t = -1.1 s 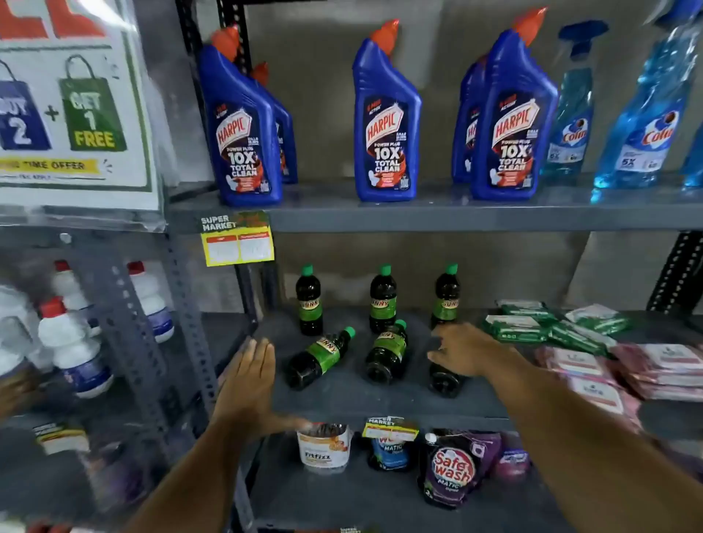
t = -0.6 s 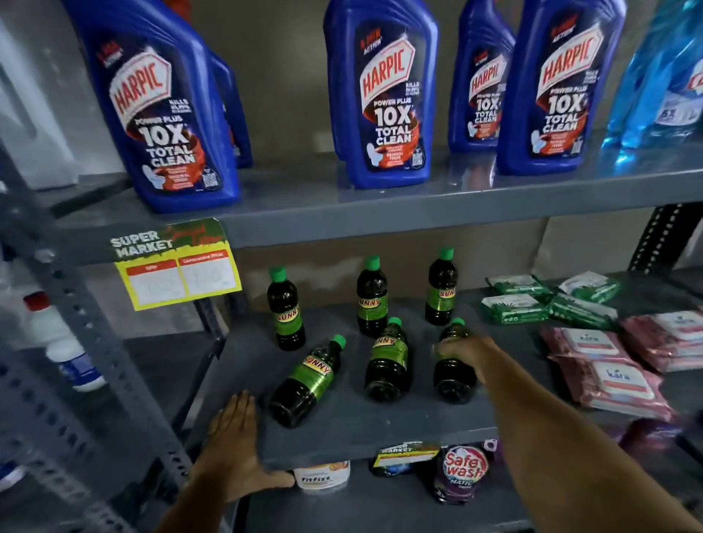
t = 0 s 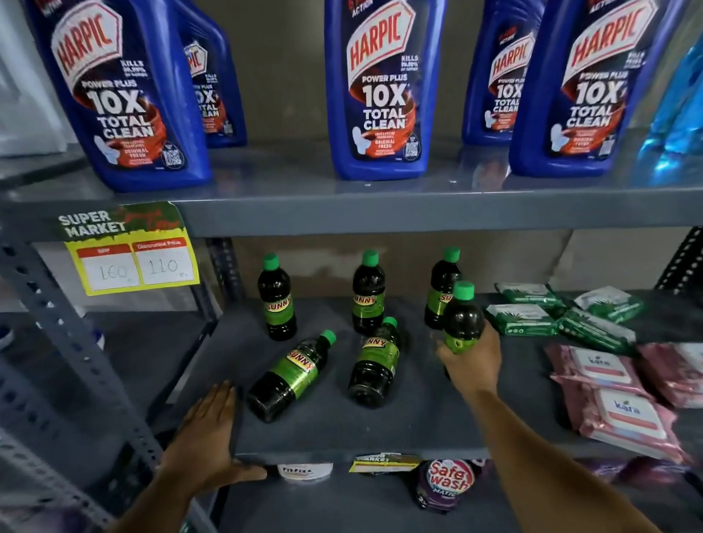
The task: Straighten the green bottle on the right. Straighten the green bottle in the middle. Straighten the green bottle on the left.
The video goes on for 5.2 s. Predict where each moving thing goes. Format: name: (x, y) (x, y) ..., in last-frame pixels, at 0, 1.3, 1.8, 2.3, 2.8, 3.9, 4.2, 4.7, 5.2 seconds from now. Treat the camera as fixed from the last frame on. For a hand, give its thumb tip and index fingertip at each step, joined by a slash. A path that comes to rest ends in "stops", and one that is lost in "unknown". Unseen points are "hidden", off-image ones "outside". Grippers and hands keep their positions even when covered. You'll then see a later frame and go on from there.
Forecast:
dark bottle with green cap and label: (461, 327) (469, 339) stops
dark bottle with green cap and label: (376, 363) (383, 369) (390, 342) stops
dark bottle with green cap and label: (291, 376) (291, 376) (291, 376) (291, 376) (288, 378) (312, 339) (314, 339) (310, 344) (267, 368)
right hand: (439, 344)/(462, 324) (359, 359)/(385, 362) (362, 348)/(403, 331) (344, 358)/(408, 350) (280, 352)/(320, 363) (280, 375)/(340, 339) (296, 376)/(341, 342) (297, 386)/(324, 357) (255, 415)/(284, 376)

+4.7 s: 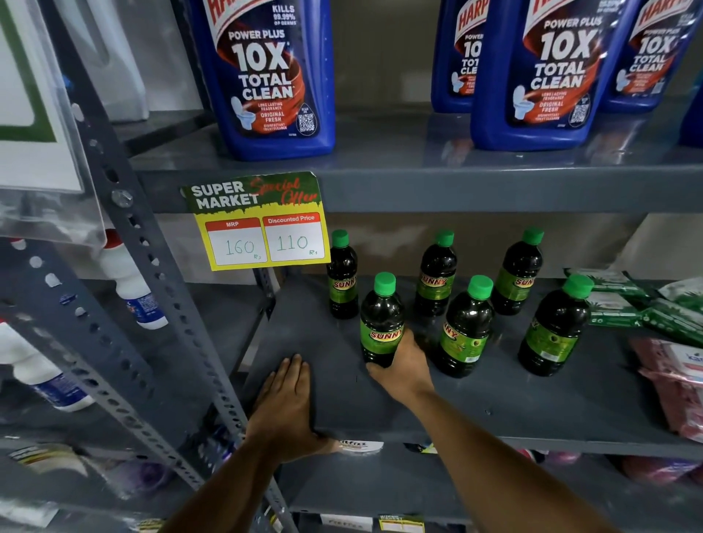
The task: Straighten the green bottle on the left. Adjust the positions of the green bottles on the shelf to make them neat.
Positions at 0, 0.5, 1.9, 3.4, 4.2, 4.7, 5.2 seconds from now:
dark bottle with green cap and label: (556, 327) (556, 327) (556, 327) (557, 326) (555, 321) (564, 334) (575, 362)
dark bottle with green cap and label: (466, 329) (466, 329) (464, 324) (465, 363) stops
dark bottle with green cap and label: (381, 324) (341, 346) (335, 364) stops
right hand: (368, 366)/(393, 337) (330, 391)/(354, 355) (441, 350)/(480, 324) (524, 343)/(588, 330) (519, 349)/(570, 331) (531, 374)/(559, 355) (537, 402)/(567, 381)

